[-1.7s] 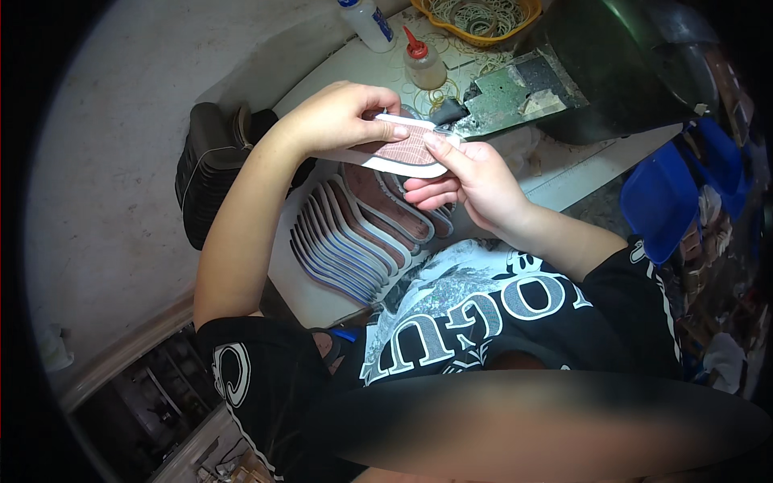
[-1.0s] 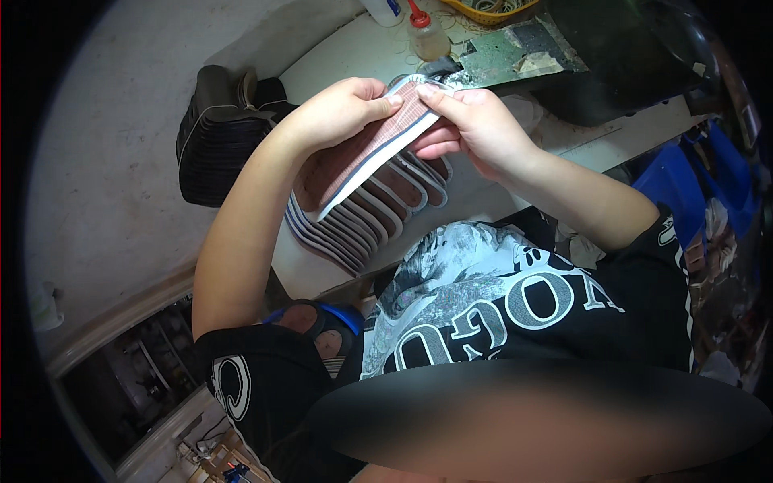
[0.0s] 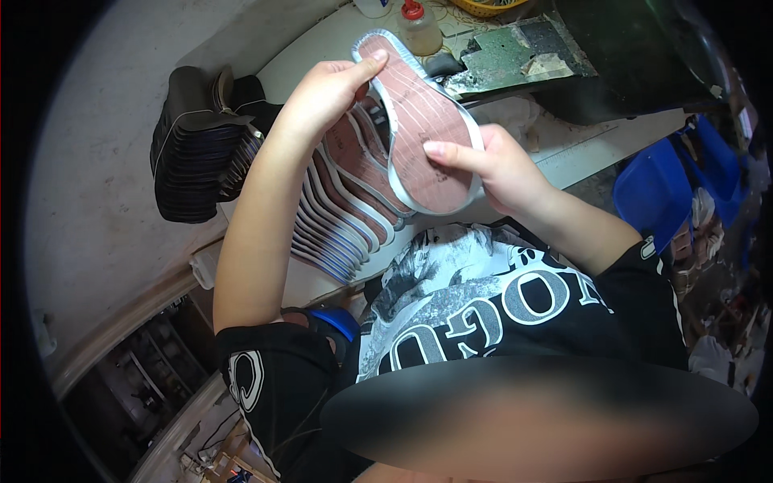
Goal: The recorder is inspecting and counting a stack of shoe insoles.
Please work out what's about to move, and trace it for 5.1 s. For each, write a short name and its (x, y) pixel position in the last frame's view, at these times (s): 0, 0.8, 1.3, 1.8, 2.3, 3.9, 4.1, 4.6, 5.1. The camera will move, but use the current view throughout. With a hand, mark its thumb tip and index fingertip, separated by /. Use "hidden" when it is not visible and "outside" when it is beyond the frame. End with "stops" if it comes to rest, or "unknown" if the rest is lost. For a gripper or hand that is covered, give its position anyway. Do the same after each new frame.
pink insole with pale edging: (417, 121) (397, 102) (370, 111) (358, 136) (415, 146) (367, 172) stops
pink insole with pale edging: hidden hidden hidden hidden hidden (376, 225) (326, 165) (404, 182) (408, 150)
left hand: (392, 53)/(374, 92) (399, 78)/(378, 45) (378, 97)/(355, 90) (372, 103)/(352, 114) (391, 108)/(380, 146) (357, 206)/(360, 203) (310, 167)/(265, 157) (379, 138)/(382, 104) (353, 110)/(350, 102)
right hand: (432, 151)/(417, 150) (423, 142)/(405, 158) (434, 100)/(403, 129) (414, 88)/(392, 110) (428, 164)/(416, 173) (394, 243)/(381, 221) (397, 224)/(371, 196) (405, 163)/(397, 171) (407, 112)/(411, 135)

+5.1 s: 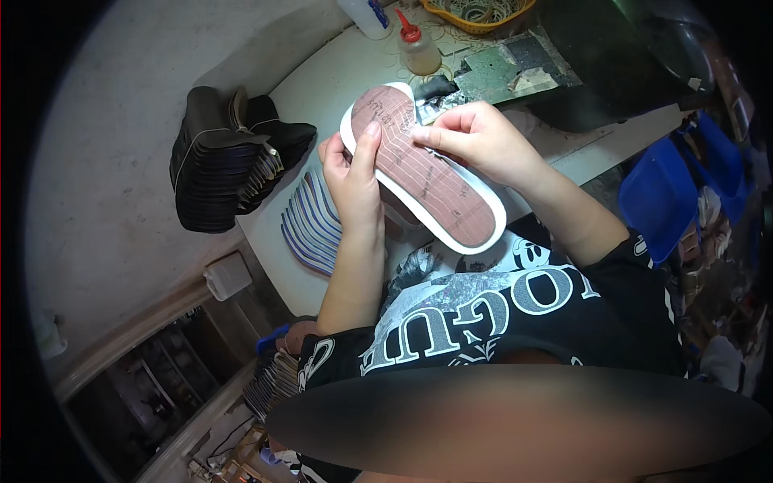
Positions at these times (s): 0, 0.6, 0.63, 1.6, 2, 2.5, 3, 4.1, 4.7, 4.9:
pink insole with pale edging: (420, 169) (418, 136) (419, 133) (381, 135) (367, 156) (388, 184) (442, 163) (407, 135) (385, 145) (370, 161)
left hand: (367, 130)/(363, 122) (375, 86)/(381, 84) (375, 82)/(383, 82) (401, 126)/(384, 109) (397, 126)/(376, 129) (407, 124)/(401, 147) (415, 105)/(388, 148) (394, 104)/(358, 80) (390, 133)/(378, 122) (388, 137)/(372, 133)
right hand: (418, 134)/(422, 155) (458, 180)/(442, 192) (456, 177)/(440, 188) (428, 139)/(405, 156) (432, 115)/(406, 144) (425, 117)/(409, 136) (458, 219)/(443, 213) (428, 174)/(414, 181) (437, 135)/(414, 155) (431, 127)/(411, 147)

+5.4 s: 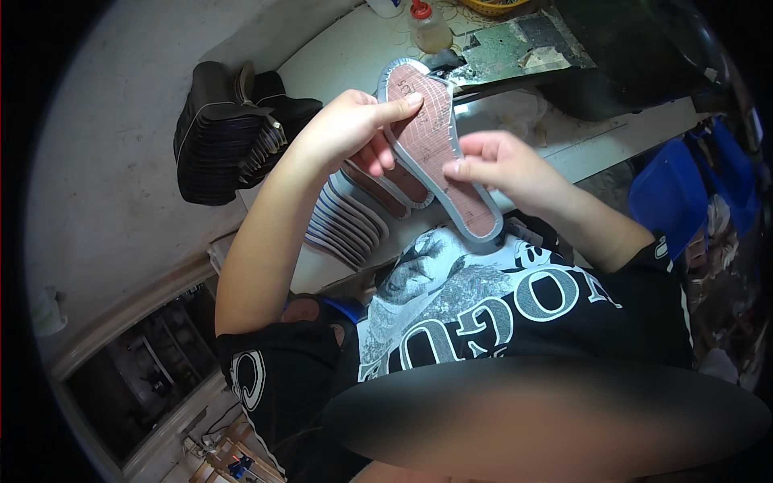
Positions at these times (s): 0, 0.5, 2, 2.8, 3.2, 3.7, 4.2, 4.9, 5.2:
pink insole with pale edging: (435, 151) (429, 123) (395, 152) stops
pink insole with pale edging: hidden hidden (343, 154) (394, 156) (408, 126) (421, 150) (400, 142) (417, 121) (419, 103)
left hand: (420, 97)/(397, 141) (413, 87)/(382, 118) (371, 150)/(353, 161) (389, 173)/(382, 179) (370, 129)/(346, 105) (377, 110)/(395, 83) (363, 116)/(369, 98) (368, 86)/(369, 81) (367, 69)/(373, 68)
right hand: (448, 160)/(435, 168) (477, 153)/(462, 171) (423, 212)/(412, 195) (469, 219)/(450, 179) (451, 175)/(425, 134) (451, 136)/(399, 112) (418, 135)/(421, 150) (445, 88)/(430, 111) (459, 145)/(445, 157)

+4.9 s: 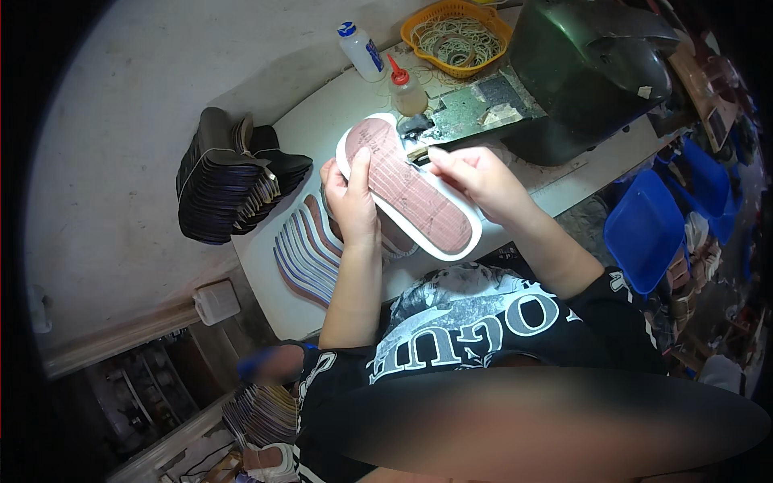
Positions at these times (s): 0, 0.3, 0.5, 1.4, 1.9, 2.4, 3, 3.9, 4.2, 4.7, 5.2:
pink insole with pale edging: (408, 190) (410, 172) (405, 161) (361, 151) (353, 184) (359, 199) (436, 196) (395, 160) (384, 151) (368, 164) (366, 191)
left hand: (361, 153)/(361, 148) (360, 135)/(365, 134) (358, 121)/(367, 126) (386, 145)/(377, 137) (388, 151)/(373, 161) (390, 148)/(382, 166) (405, 144)/(384, 184) (392, 143)/(389, 143) (387, 133)/(372, 110) (378, 148)/(357, 149) (377, 156)/(362, 170)
right hand: (436, 158)/(421, 180) (450, 214)/(436, 226) (437, 201)/(420, 220) (408, 148)/(384, 164) (411, 138)/(392, 158) (409, 140)/(394, 157) (449, 230)/(437, 223) (408, 211)/(402, 219) (408, 180)/(398, 195) (413, 150)/(392, 167) (409, 141)/(394, 161)

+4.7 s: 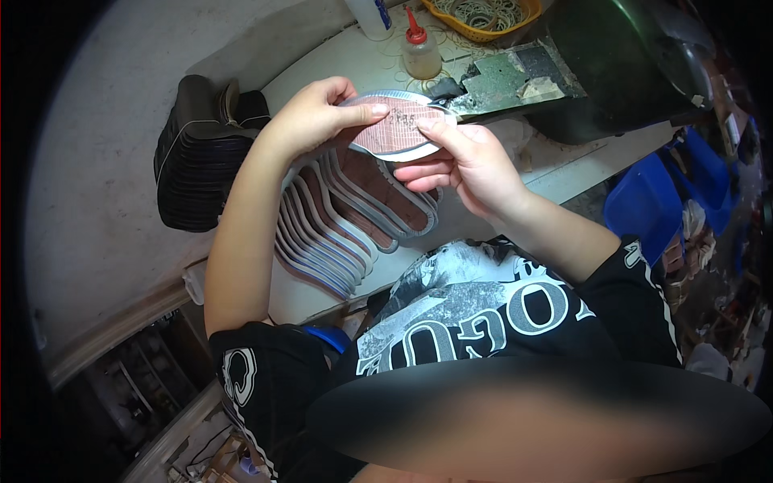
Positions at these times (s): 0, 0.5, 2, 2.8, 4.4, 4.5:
pink insole with pale edging: (374, 130) (370, 161) (402, 181) (405, 168) (414, 130) (413, 129)
left hand: (387, 113)/(360, 113) (385, 122)/(365, 137) (409, 179)/(402, 152) (430, 185)/(421, 166) (393, 88)/(378, 117) (389, 83)/(375, 114)
right hand: (431, 117)/(403, 135) (425, 106)/(406, 128) (447, 158)/(444, 148) (443, 155)/(444, 158) (464, 173)/(449, 181) (461, 164)/(446, 174)

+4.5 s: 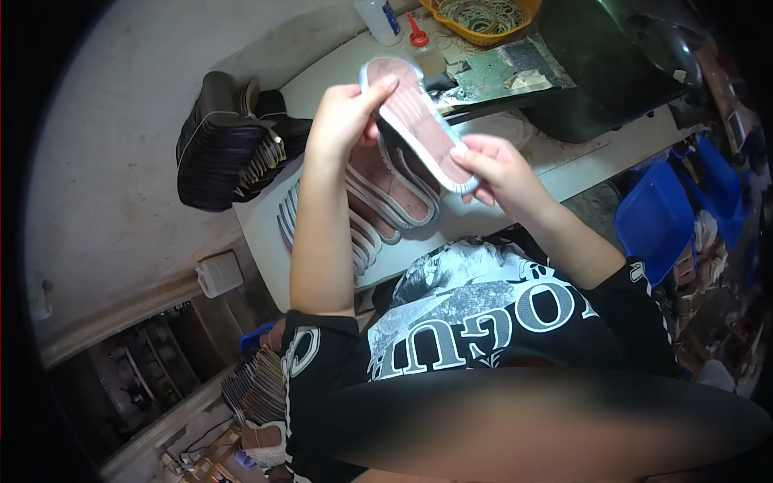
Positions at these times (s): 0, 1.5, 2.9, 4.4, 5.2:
pink insole with pale edging: (417, 123) (349, 171) (338, 166) stops
pink insole with pale edging: hidden hidden (284, 178) (412, 159) (426, 195)
left hand: (394, 81)/(382, 109) (346, 176)/(368, 143) (303, 194)/(302, 206) (381, 127)/(375, 118) (384, 146)/(401, 124)
right hand: (459, 152)/(446, 163) (403, 213)/(406, 225) (474, 241)/(455, 216) (430, 119)/(427, 139) (443, 174)/(389, 159)

